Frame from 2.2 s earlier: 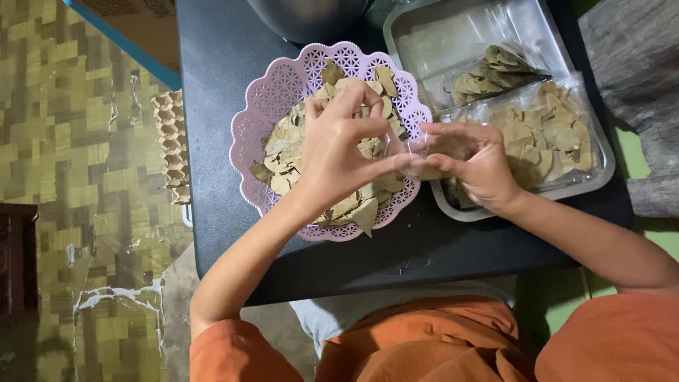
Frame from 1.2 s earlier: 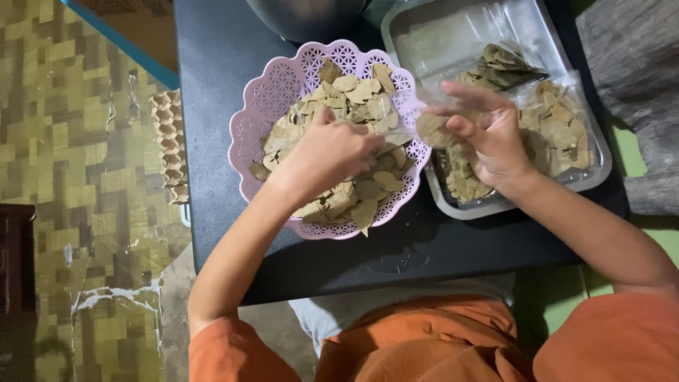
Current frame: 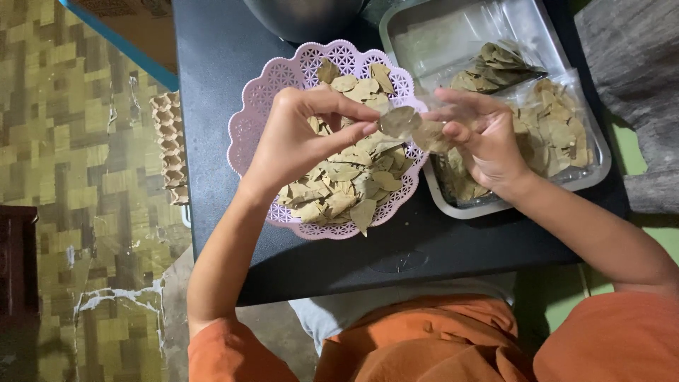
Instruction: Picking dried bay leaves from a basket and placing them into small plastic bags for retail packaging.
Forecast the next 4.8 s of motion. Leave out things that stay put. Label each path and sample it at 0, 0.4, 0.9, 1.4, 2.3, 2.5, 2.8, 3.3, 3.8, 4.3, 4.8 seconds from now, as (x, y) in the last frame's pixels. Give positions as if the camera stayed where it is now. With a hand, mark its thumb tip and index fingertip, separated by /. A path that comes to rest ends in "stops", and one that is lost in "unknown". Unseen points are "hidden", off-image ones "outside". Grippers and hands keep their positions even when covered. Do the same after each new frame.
small clear plastic bag of bay leaves: (435, 129) (426, 131) (432, 143) (433, 152) (414, 148) (434, 125) (435, 127) (450, 118) (442, 116) (442, 117) (435, 127)
dried bay leaf: (400, 121) (413, 120) (434, 130) hidden hidden hidden hidden hidden hidden hidden hidden
left hand: (375, 129)/(378, 116) (384, 129)/(375, 122) (408, 147)/(400, 137) (416, 163)/(385, 132) (381, 139)/(376, 133) (376, 122)/(362, 121) (394, 146)/(393, 139) (366, 103)/(348, 121) (374, 185)/(377, 164) (357, 134)/(366, 131) (369, 120)/(366, 113)
right hand: (443, 131)/(442, 97) (444, 134)/(442, 100) (432, 145)/(433, 117) (419, 164)/(417, 150) (447, 121)/(435, 116) (461, 108)/(453, 102) (462, 109)/(454, 101) (475, 98)/(463, 87) (468, 95)/(456, 85) (467, 95)/(456, 84) (451, 109)/(444, 98)

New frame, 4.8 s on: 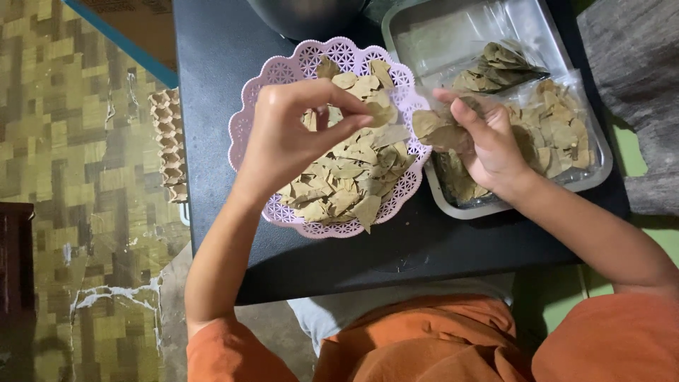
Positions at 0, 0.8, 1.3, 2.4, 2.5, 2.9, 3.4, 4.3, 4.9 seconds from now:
dried bay leaf: (377, 114) (404, 117) (420, 123) hidden hidden hidden hidden hidden hidden
left hand: (372, 119)/(369, 112) (393, 107)/(376, 112) (403, 110)/(384, 120) (341, 182)/(340, 168) (343, 182)/(343, 167) (355, 157)/(351, 153) (349, 138)/(340, 135) (331, 156)/(340, 154) (340, 165)/(345, 158)
right hand: (454, 108)/(447, 97) (449, 117)/(437, 108) (441, 128)/(436, 122) (451, 101)/(447, 106) (450, 102)/(447, 106) (449, 103)/(444, 106) (452, 103)/(446, 107) stops

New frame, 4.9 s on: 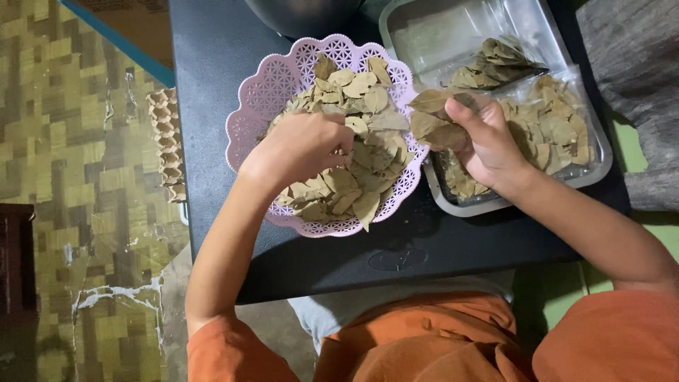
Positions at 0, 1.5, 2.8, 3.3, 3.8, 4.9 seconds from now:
dried bay leaf: hidden hidden (340, 81) (389, 118) (410, 129) (408, 123)
left hand: (338, 163)/(342, 156) (318, 101)/(302, 102) (329, 84)/(322, 71) (382, 114)/(371, 103) (381, 122)/(398, 118) (372, 175)/(378, 171)
right hand: (451, 100)/(447, 106) (451, 106)/(445, 97) (452, 104)/(445, 92) (452, 109)/(444, 95) (452, 108)/(443, 97) (456, 96)/(445, 89)

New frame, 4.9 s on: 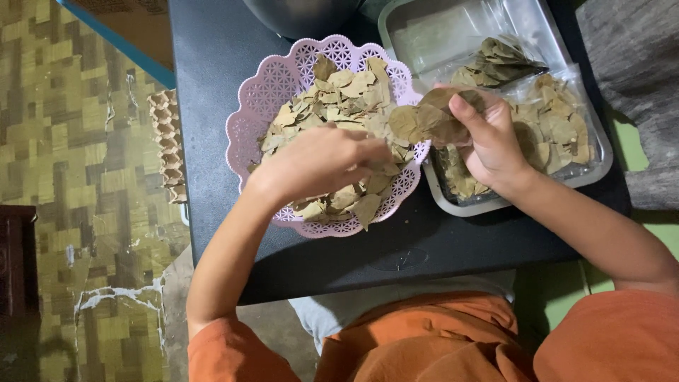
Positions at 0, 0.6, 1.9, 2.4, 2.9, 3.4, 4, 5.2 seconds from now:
dried bay leaf: hidden (348, 94) (409, 114) (414, 113) hidden hidden hidden hidden
left hand: (371, 175)/(376, 171) (339, 94)/(344, 75) (384, 122)/(390, 113) (388, 122)/(359, 102) (349, 146)/(343, 148) (367, 188)/(361, 161) (366, 182)/(362, 162) (335, 98)/(329, 93)
right hand: (455, 95)/(444, 89) (456, 104)/(446, 90) (443, 106)/(439, 105) (438, 112)/(439, 110) (455, 94)/(452, 99) (452, 98)/(449, 95) (451, 98)/(447, 96) (452, 106)/(450, 99)

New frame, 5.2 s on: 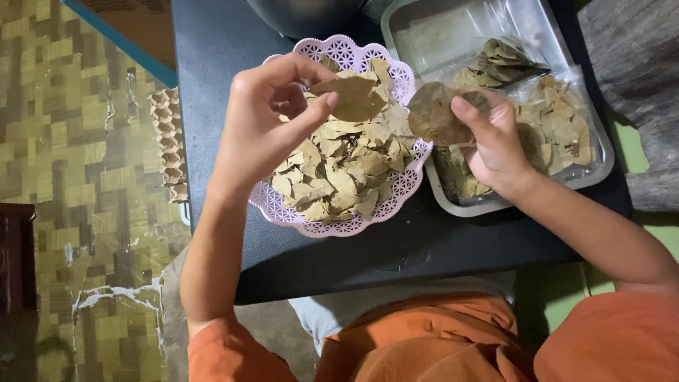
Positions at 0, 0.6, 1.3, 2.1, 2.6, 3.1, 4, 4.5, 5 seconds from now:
dried bay leaf: (349, 99) (388, 119) (394, 120) hidden hidden hidden hidden hidden hidden
left hand: (340, 97)/(334, 92) (370, 117)/(372, 109) (369, 110)/(365, 107) (371, 117)/(390, 94) (337, 98)/(351, 89) (348, 204)/(368, 179) (340, 125)/(336, 118) (344, 130)/(343, 112) (345, 134)/(350, 111)

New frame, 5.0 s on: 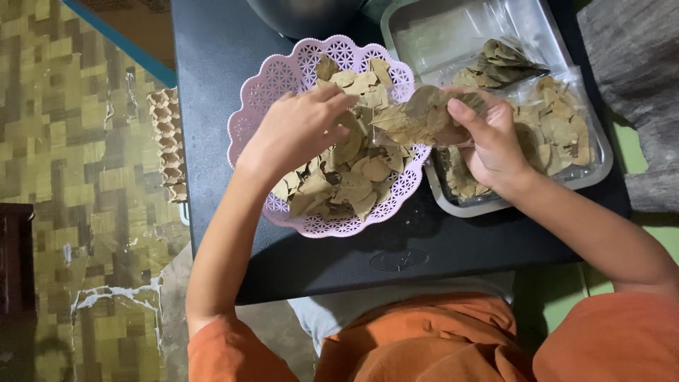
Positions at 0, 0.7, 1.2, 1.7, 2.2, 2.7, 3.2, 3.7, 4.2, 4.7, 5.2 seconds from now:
small clear plastic bag of bay leaves: (426, 118) (429, 115) (434, 113) (440, 112) (436, 114) (435, 114) (418, 124) (423, 122) (397, 174) (445, 147) (454, 128)
dried bay leaf: hidden (334, 106) (367, 95) (390, 102) (388, 105) (385, 108) (404, 112) hidden hidden hidden hidden
left hand: (345, 135)/(350, 111) (327, 95)/(325, 91) (349, 81)/(348, 79) (362, 88)/(353, 96) (362, 90)/(353, 102) (361, 88)/(350, 98) (387, 104)/(379, 98) (400, 125)/(388, 101) (373, 163)/(369, 162) (371, 120)/(371, 105) (327, 149)/(329, 136)
right hand: (453, 101)/(448, 95) (455, 105)/(454, 93) (457, 104)/(458, 90) (460, 104)/(458, 92) (460, 105)/(463, 94) (460, 107)/(462, 92) (438, 115)/(437, 101) (448, 111)/(447, 99) (501, 115)/(406, 116) (429, 151)/(411, 130) (446, 123)/(423, 99)

